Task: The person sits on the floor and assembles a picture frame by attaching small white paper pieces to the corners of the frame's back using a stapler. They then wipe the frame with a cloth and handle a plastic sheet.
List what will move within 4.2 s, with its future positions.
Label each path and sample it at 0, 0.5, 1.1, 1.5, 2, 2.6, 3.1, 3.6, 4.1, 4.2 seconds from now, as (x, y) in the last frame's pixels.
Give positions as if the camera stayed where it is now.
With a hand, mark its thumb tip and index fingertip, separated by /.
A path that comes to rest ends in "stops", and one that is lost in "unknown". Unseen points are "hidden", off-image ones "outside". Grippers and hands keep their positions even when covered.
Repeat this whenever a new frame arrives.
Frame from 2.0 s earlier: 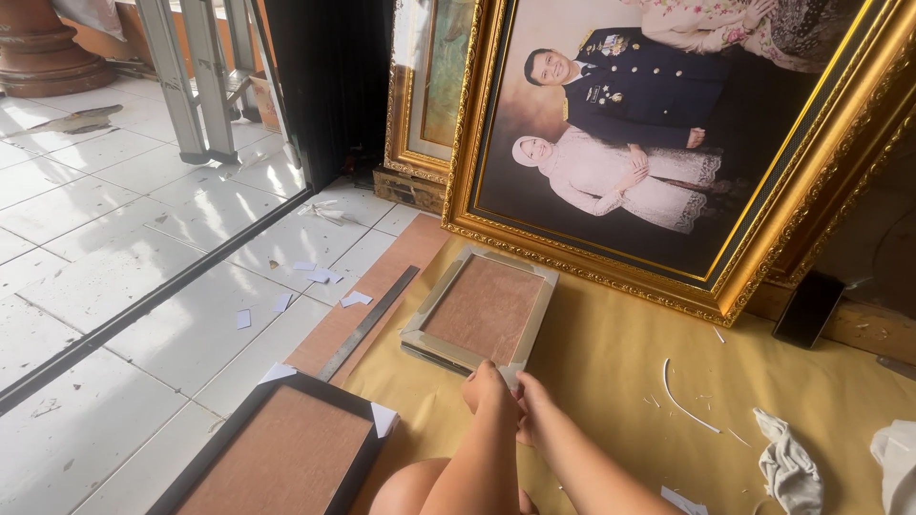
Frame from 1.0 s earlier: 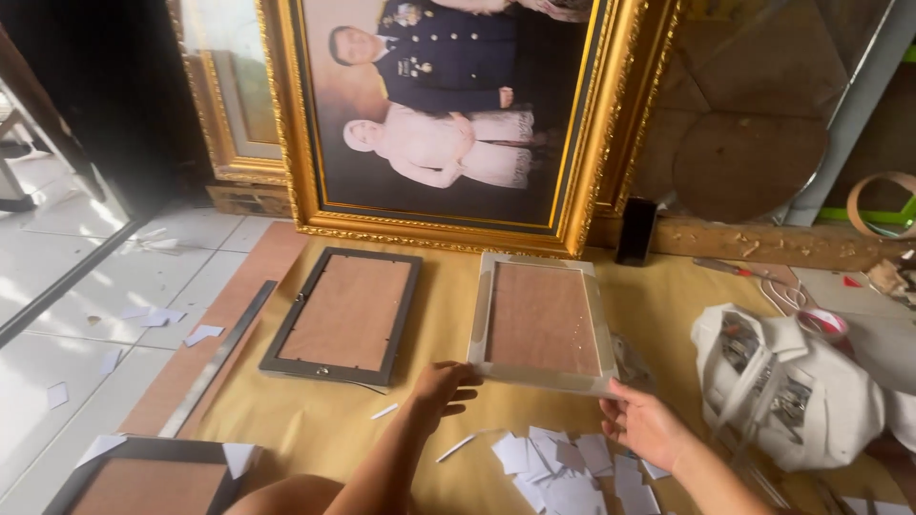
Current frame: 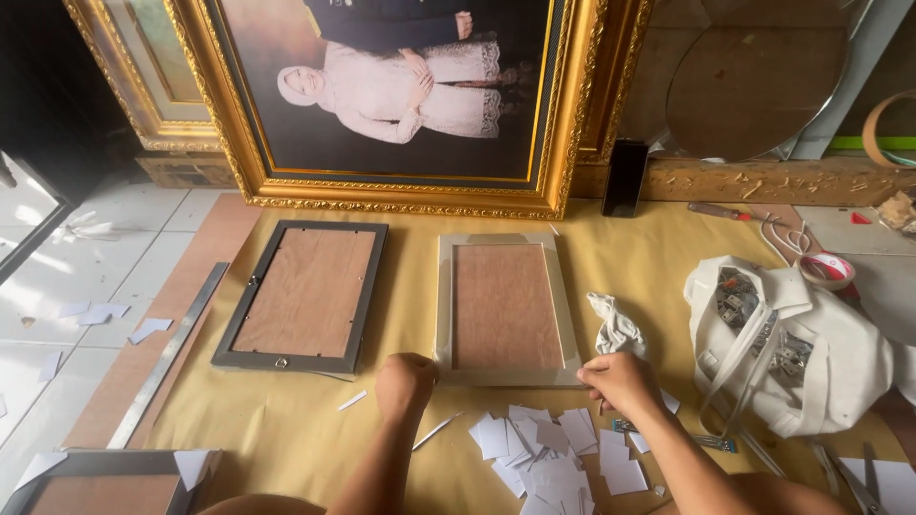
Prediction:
clear plastic wrap strips: hidden (447, 333) (494, 333) (495, 326) (484, 318) (498, 327) (481, 308) (456, 301) (441, 290) (443, 287)
left hand: (429, 377)/(434, 375) (454, 357)/(450, 352) (472, 355)/(463, 337) (499, 378)/(495, 380) (469, 356)/(481, 370) (484, 367)/(490, 373) (497, 316)/(494, 331) (458, 326)/(456, 350) (433, 317)/(453, 329) (434, 316)/(453, 325)
right hand: (580, 376)/(582, 369) (569, 356)/(577, 352) (543, 348)/(544, 323) (519, 363)/(513, 335) (543, 386)/(541, 376) (541, 354)/(544, 359) (506, 363)/(502, 355) (554, 301)/(541, 303) (541, 223)/(535, 229) (539, 227)/(534, 231)

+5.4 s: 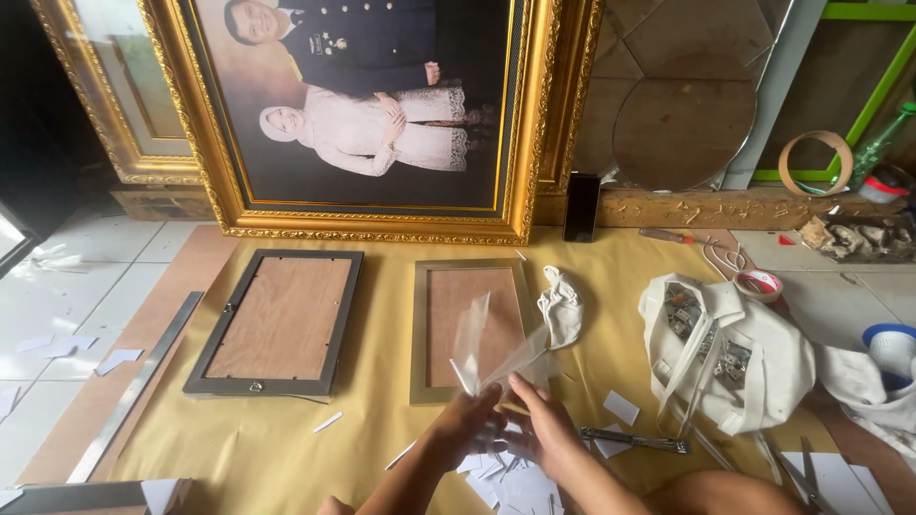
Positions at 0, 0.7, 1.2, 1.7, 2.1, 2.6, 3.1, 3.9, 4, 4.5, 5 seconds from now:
clear plastic wrap strips: (490, 355) (536, 355) (545, 371) (506, 374) (517, 367) (526, 359) (496, 368) (496, 373) (487, 367) (500, 376) (545, 347)
left hand: (498, 385)/(506, 409) (540, 400)/(495, 438) (509, 392)/(485, 344) (490, 378)/(499, 369) (483, 383)/(488, 390) (509, 380)/(508, 381) (512, 395)/(516, 371) (488, 375)/(484, 370) (480, 367)/(479, 362) (483, 360)/(483, 361) (505, 377)/(491, 374)
right hand: (511, 375)/(508, 393) (521, 347)/(532, 334) (584, 327)/(581, 360) (531, 361)/(534, 394) (516, 366)/(502, 385) (516, 349)/(523, 375) (510, 351)/(511, 372) (504, 379)/(511, 373) (503, 379)/(506, 359) (506, 369)/(506, 359) (508, 355)/(505, 348)

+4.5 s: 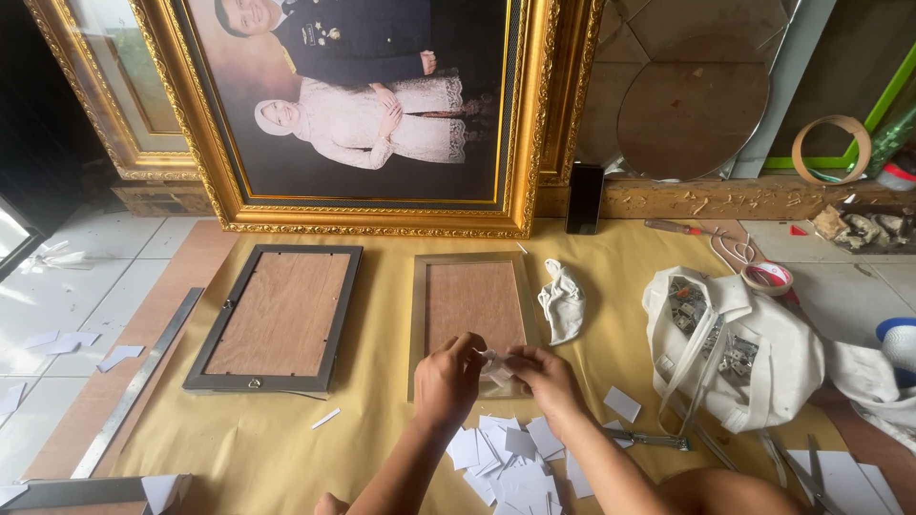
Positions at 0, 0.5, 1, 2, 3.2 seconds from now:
small gold picture frame: (474, 323) (474, 323) (474, 323) (458, 298) (455, 334)
clear plastic wrap strips: (498, 370) (544, 341) hidden hidden hidden
white wiping cloth: (563, 302) (563, 302) (563, 302) (563, 302) (434, 259)
left hand: (481, 355)/(481, 356) (504, 371)/(489, 368) (468, 375)/(473, 375) (426, 316)/(420, 307) (385, 281)/(398, 283)
right hand: (505, 363)/(505, 353) (506, 349)/(504, 342) (520, 380)/(513, 311) (508, 370)/(509, 362) (448, 260)/(457, 248)

